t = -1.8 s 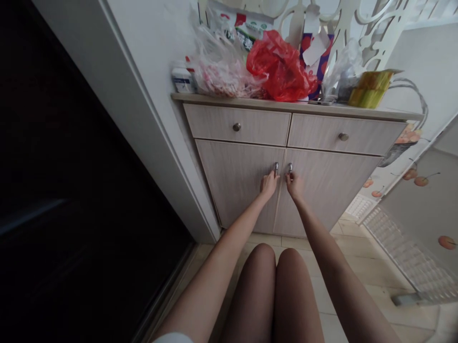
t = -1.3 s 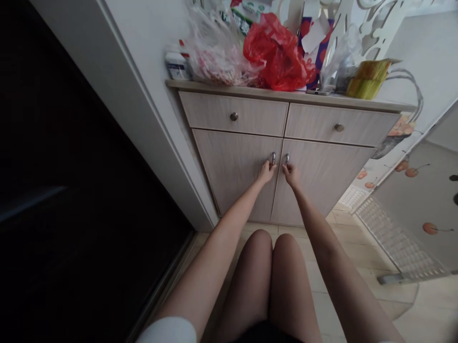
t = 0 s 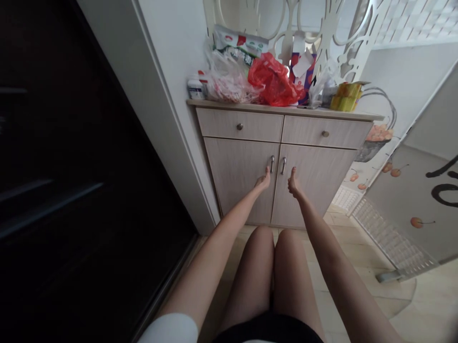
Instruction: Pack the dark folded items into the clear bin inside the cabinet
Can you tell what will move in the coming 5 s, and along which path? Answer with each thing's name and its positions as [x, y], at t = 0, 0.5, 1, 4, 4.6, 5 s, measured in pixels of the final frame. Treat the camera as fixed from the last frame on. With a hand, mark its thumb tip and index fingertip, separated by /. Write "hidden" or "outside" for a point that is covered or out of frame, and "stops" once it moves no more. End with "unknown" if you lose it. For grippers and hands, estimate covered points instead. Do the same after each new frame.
clear plastic bin: hidden hidden hidden [285, 163] [280, 221] [277, 229]
left hand: [268, 166]/[272, 184] [267, 165]/[271, 183] [268, 168]/[268, 178] [267, 162]/[268, 166] [249, 234]/[255, 236] [246, 231]/[245, 225]

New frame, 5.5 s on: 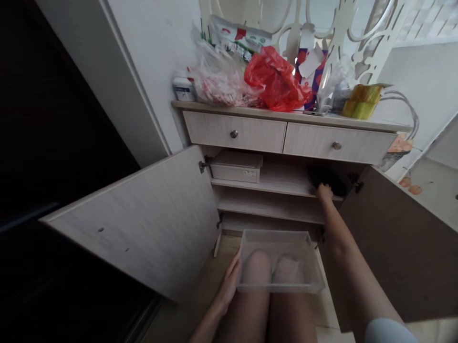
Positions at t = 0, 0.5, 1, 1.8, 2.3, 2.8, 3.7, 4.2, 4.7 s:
patterned dark folded umbrella: [319, 180] [308, 195] [279, 250] [276, 242] [274, 246] [278, 244] [276, 241] stops
navy folded umbrella: [330, 180] [330, 180] [330, 180] [325, 180] [313, 198] [278, 254] [276, 251] [276, 251] [275, 255]
black patterned folded umbrella: [340, 184] [340, 184] [340, 184] [340, 184] [340, 184] [340, 184] [331, 180] [324, 184] [279, 269]
right hand: [312, 183]/[317, 186] [327, 205]/[327, 202] [303, 256]/[294, 247] [313, 184]/[319, 184] [329, 211]/[332, 208] [307, 262]/[302, 253] [334, 191]/[336, 185] [329, 191]/[332, 189] [308, 265]/[302, 257]

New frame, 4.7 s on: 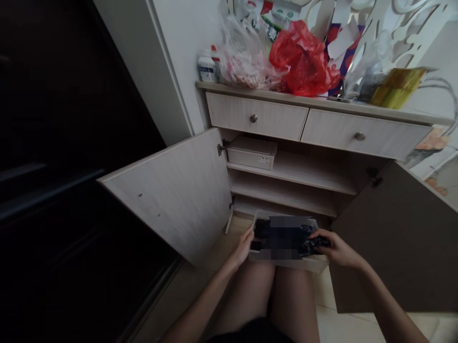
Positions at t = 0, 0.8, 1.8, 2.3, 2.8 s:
white plastic box: [252, 152] [252, 152] [263, 159] [255, 167] [246, 176]
left hand: [255, 229]/[258, 222] [255, 230]/[258, 225] [274, 166]/[277, 161] unknown
right hand: [315, 248]/[310, 241] [318, 231]/[310, 231] [318, 235]/[306, 233] unknown

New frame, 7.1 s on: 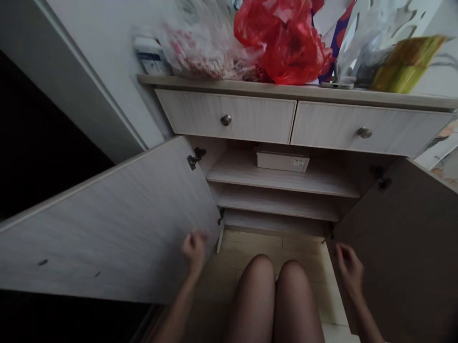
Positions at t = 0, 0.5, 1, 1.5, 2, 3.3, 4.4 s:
left cabinet door: [122, 233] [154, 236] [184, 238] [234, 212] [237, 199] stops
right cabinet door: [404, 252] [383, 243] [361, 234] [340, 225] [335, 206] stops

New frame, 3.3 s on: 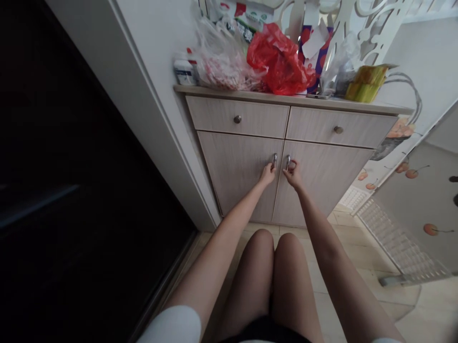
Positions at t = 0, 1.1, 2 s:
left hand: [274, 169]/[275, 166] [267, 188]/[268, 177] [274, 169]/[276, 168]

